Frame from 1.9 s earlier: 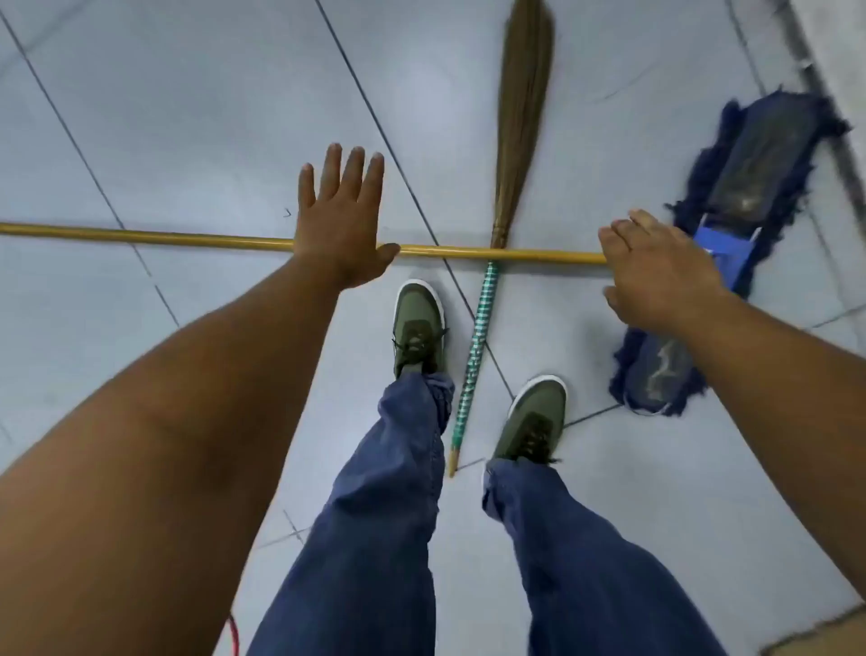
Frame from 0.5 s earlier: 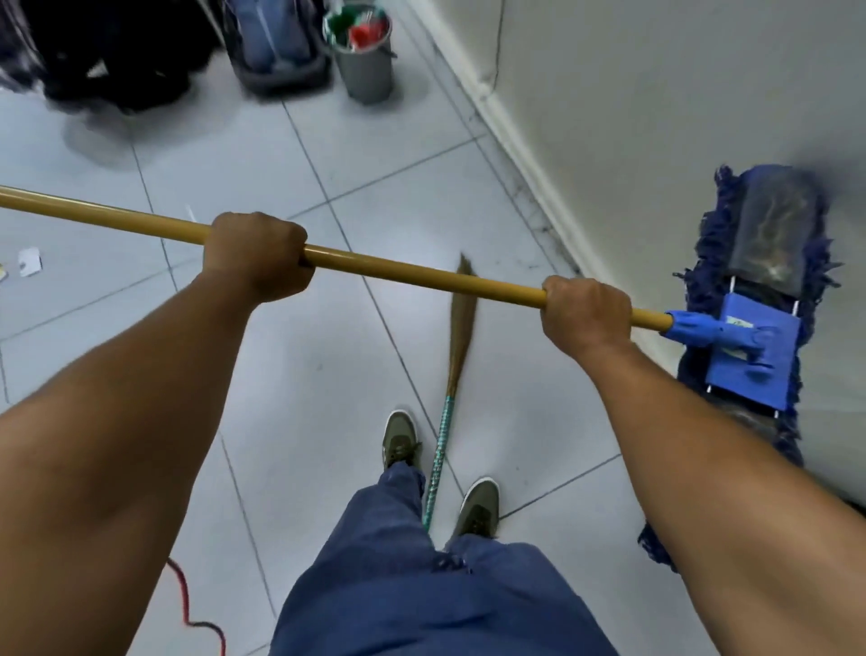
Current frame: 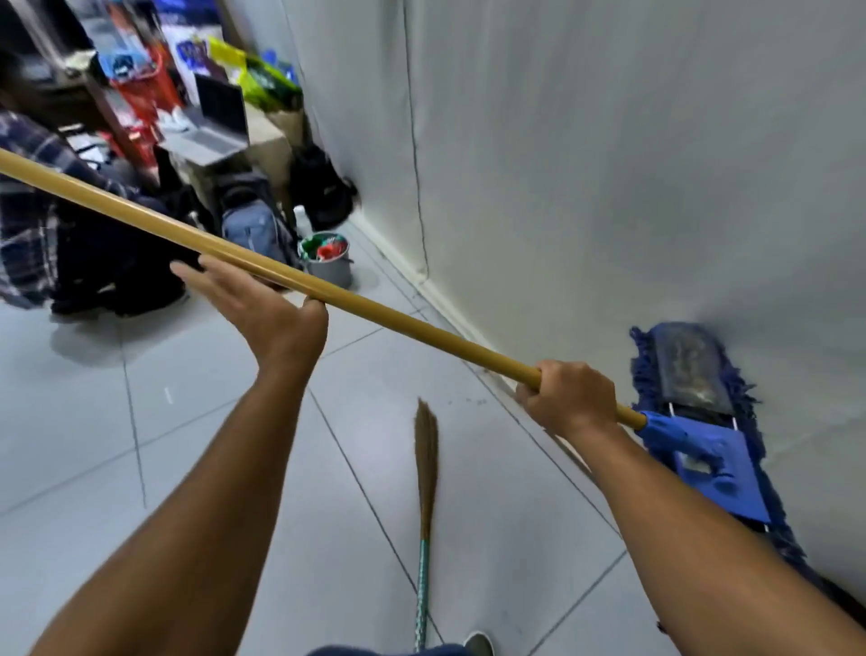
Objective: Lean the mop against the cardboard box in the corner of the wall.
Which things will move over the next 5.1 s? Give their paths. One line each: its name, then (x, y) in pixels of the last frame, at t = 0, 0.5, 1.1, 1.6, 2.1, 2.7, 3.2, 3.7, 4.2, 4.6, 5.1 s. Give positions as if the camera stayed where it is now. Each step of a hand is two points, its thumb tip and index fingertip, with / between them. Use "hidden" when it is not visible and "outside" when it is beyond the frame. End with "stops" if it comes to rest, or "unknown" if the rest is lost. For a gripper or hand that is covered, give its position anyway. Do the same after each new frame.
blue dust mop with yellow handle: (386, 318) (497, 414) hidden hidden hidden hidden hidden hidden hidden hidden hidden
left hand: (311, 294)/(249, 266) (449, 247)/(421, 244) unknown
right hand: (523, 385)/(539, 393) (620, 554)/(638, 581) unknown

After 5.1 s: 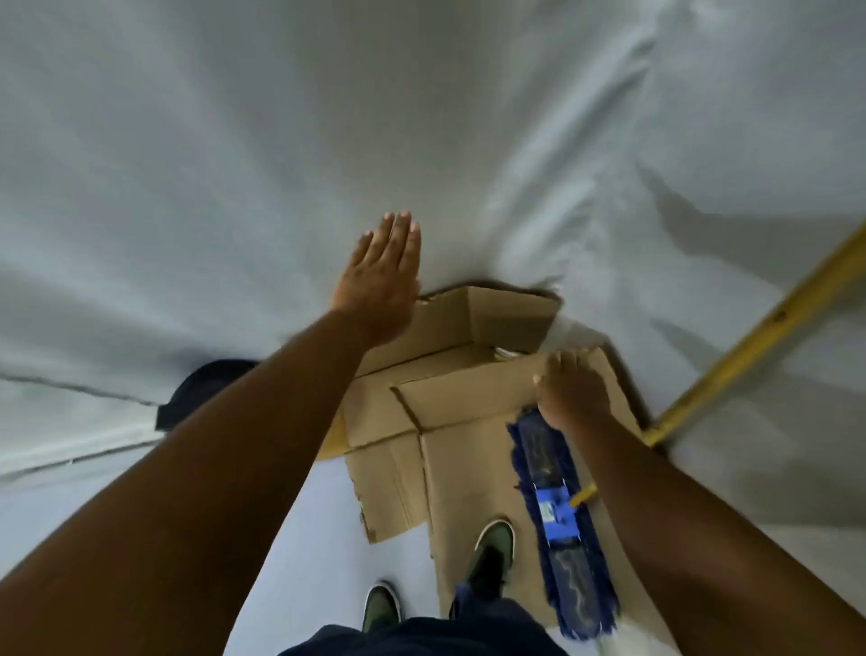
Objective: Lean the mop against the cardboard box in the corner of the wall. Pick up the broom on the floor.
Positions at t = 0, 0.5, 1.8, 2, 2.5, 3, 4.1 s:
left hand: (415, 274)/(410, 221) outside outside outside outside outside outside
right hand: (542, 375)/(556, 360) (115, 419)/(76, 364) outside outside outside outside outside

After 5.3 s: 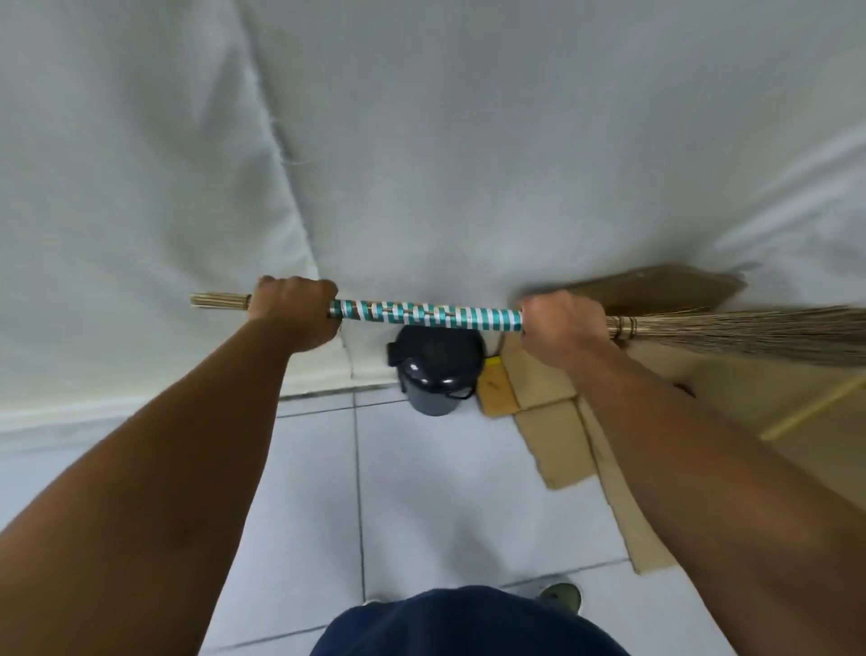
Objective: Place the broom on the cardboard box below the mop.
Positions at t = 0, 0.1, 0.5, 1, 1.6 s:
straw broom with green-wrapped handle: (555, 322) (632, 345) outside outside outside
left hand: (341, 315)/(329, 312) (418, 311)/(408, 301) (658, 324)/(651, 308) (789, 396)/(789, 383) (785, 395)/(796, 392)
right hand: (538, 331)/(533, 324) (608, 348)/(606, 342) (850, 437)/(853, 435) outside outside

